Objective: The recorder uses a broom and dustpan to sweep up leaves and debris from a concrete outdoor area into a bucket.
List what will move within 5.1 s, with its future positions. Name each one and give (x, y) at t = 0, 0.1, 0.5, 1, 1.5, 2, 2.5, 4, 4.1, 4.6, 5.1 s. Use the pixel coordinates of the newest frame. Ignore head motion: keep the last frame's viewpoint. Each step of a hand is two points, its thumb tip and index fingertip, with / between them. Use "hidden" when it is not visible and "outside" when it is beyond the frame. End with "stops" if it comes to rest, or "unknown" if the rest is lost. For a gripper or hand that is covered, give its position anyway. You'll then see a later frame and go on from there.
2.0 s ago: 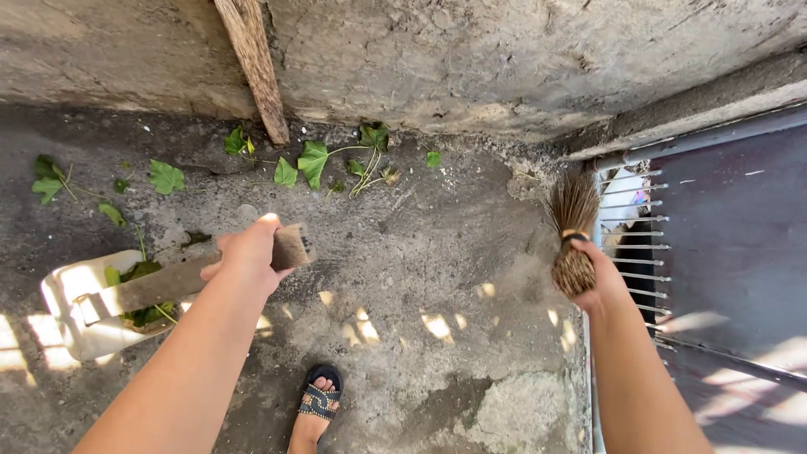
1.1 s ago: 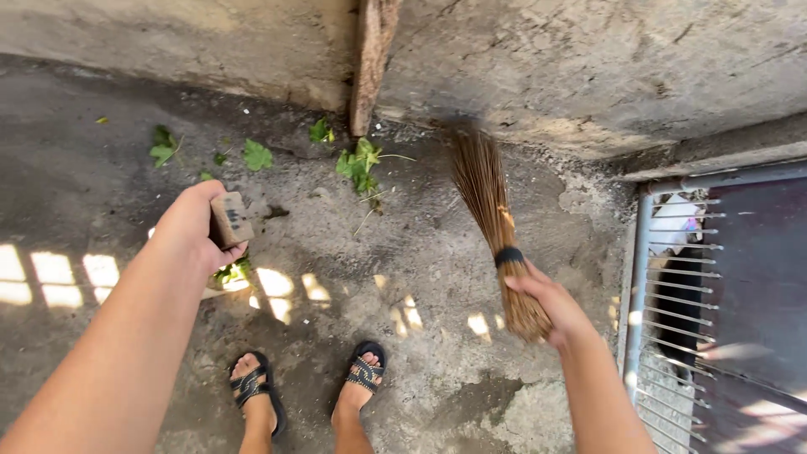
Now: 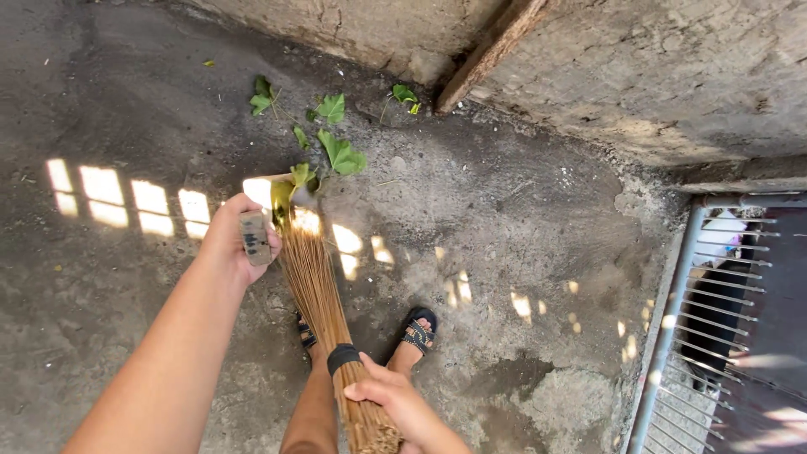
stick broom with black band: (330, 330) (333, 320) (444, 261) (275, 301) (428, 170) (409, 194) (286, 274) (257, 225) (240, 279) (339, 258) (264, 306)
white dustpan with wooden handle: (262, 208) (254, 213) (204, 222) (190, 207) (200, 216) (198, 232) (143, 244) (103, 260) (101, 258) (123, 243) (211, 226)
bunch of green leaves: (322, 161) (309, 164) (272, 175) (220, 150) (221, 170) (221, 170) (150, 199) (143, 235) (131, 242) (195, 220) (244, 200)
left hand: (257, 204)/(257, 210) (232, 209)/(242, 217) (141, 211)/(162, 219) (151, 190)/(162, 199) (129, 209)/(154, 220) (135, 239)/(157, 241) (91, 254)/(119, 253) (21, 263)/(43, 264) (30, 249)/(58, 255) (54, 259)/(88, 262) (102, 218)/(137, 221)
right hand: (354, 387)/(361, 357) (369, 386)/(373, 353) (452, 302)/(465, 285) (292, 355)/(319, 335) (437, 204)/(446, 199) (464, 225)/(453, 207) (341, 296)/(335, 279) (278, 271)/(298, 237) (274, 320)/(285, 283) (360, 309)/(369, 277) (273, 355)/(290, 324)

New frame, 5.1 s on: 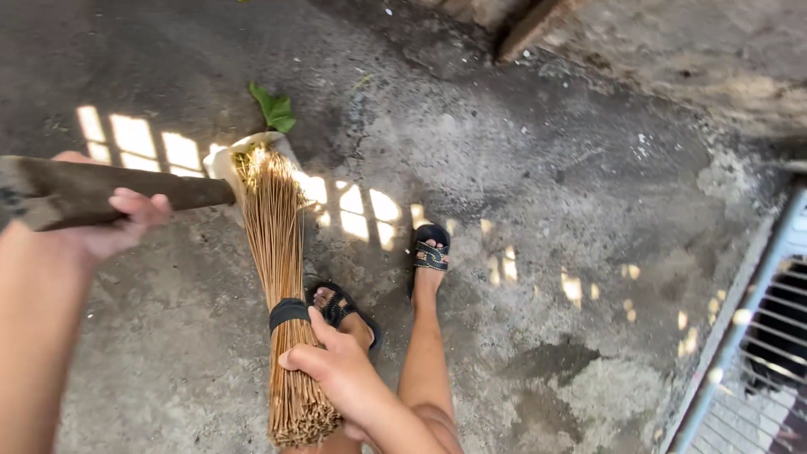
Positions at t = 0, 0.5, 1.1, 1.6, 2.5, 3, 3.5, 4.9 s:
stick broom with black band: (285, 290) (361, 325) outside outside hidden hidden hidden hidden
white dustpan with wooden handle: (227, 187) (221, 234) outside outside hidden hidden hidden hidden
bunch of green leaves: (265, 158) (266, 198) (140, 391) outside hidden hidden outside outside
left hand: (100, 173)/(142, 177) (129, 257)/(166, 257) outside outside unknown
right hand: (295, 354)/(314, 310) (378, 394)/(382, 341) outside unknown

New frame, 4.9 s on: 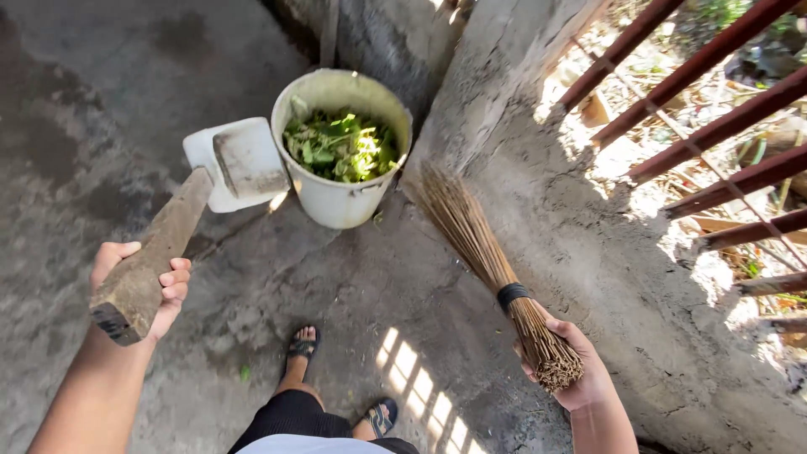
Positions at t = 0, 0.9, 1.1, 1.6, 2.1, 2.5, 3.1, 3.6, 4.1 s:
stick broom with black band: (501, 277) (389, 223) (365, 244) (420, 289) (501, 323) (508, 296) (509, 320) (518, 447) outside
white dustpan with wooden handle: (208, 180) (298, 238) (301, 231) (320, 252) (406, 239) (401, 156) (404, 143) (472, 296) outside
left hand: (131, 244)/(177, 239) (281, 238)/(286, 244) (296, 235)/(298, 244) (304, 277)/(303, 289) (321, 295)/(330, 302) (354, 284)/(341, 228) (341, 272)/(327, 222) (382, 228)/(394, 258) (501, 445)/outside
right hand: (547, 320)/(519, 304) (380, 248)/(400, 236) (366, 273)/(377, 261) (444, 313)/(444, 308) (528, 330)/(519, 340) (543, 313)/(525, 321) (540, 337)/(522, 341) outside outside

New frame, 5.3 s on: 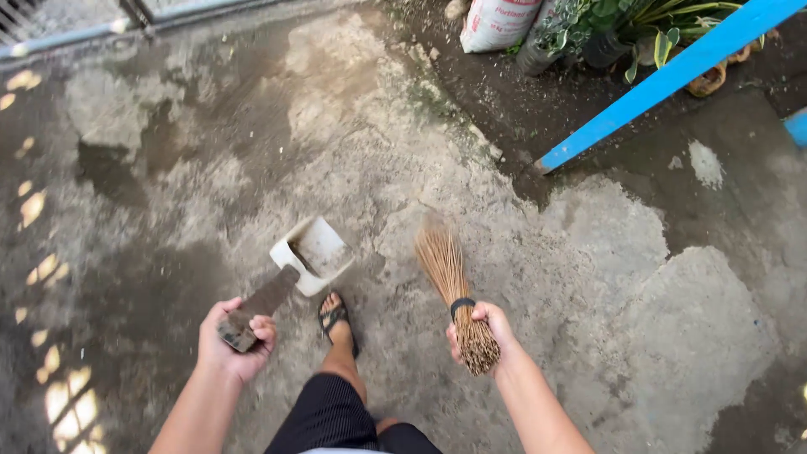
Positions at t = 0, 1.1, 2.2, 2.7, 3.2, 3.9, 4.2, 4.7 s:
stick broom with black band: (456, 293) (412, 174) (372, 199) (438, 128) (355, 156) (344, 148) (391, 93) (362, 89)
white dustpan with wooden handle: (296, 267) (283, 137) (292, 153) (254, 138) (237, 140) (226, 131) (218, 127) (218, 124)
left hand: (237, 301)/(256, 314) (267, 134)/(271, 144) (272, 144)/(279, 145) (219, 134)/(239, 149) (216, 137)/(224, 144) (200, 131)/(215, 144) (196, 123)/(209, 135) (209, 114)/(219, 120)
right hand: (476, 314)/(456, 323) (425, 198)/(431, 195) (397, 214)/(388, 207) (443, 144)/(457, 139) (390, 159)/(391, 166) (384, 151)/(374, 152) (382, 114)/(399, 104) (378, 102)/(377, 106)

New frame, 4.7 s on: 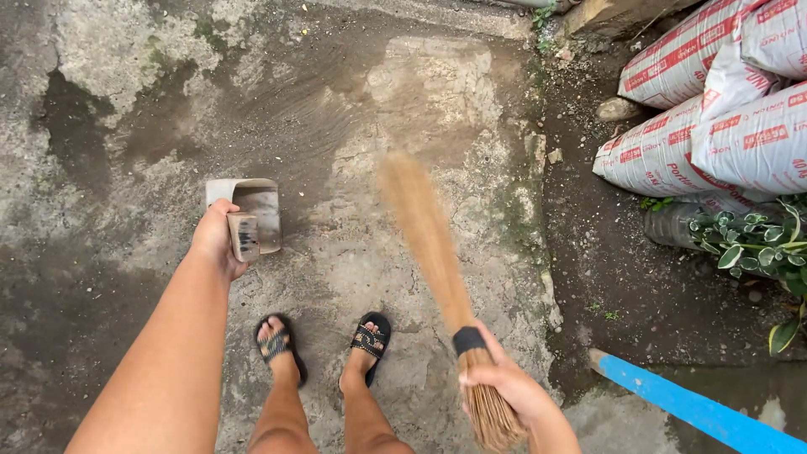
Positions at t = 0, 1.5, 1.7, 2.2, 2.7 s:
stick broom with black band: (454, 305) (426, 241) (380, 231) (395, 225) (279, 247)
white dustpan with wooden handle: (242, 219) (185, 167) (189, 163) (175, 156) (180, 137)
left hand: (236, 204)/(248, 210) (145, 156)/(161, 169) (154, 146)/(166, 161) (137, 143)/(152, 156) (144, 137)/(164, 152)
right hand: (460, 386)/(460, 326) (430, 296)/(449, 262) (353, 269)/(378, 248) (399, 290)/(409, 244) (307, 312)/(307, 266)

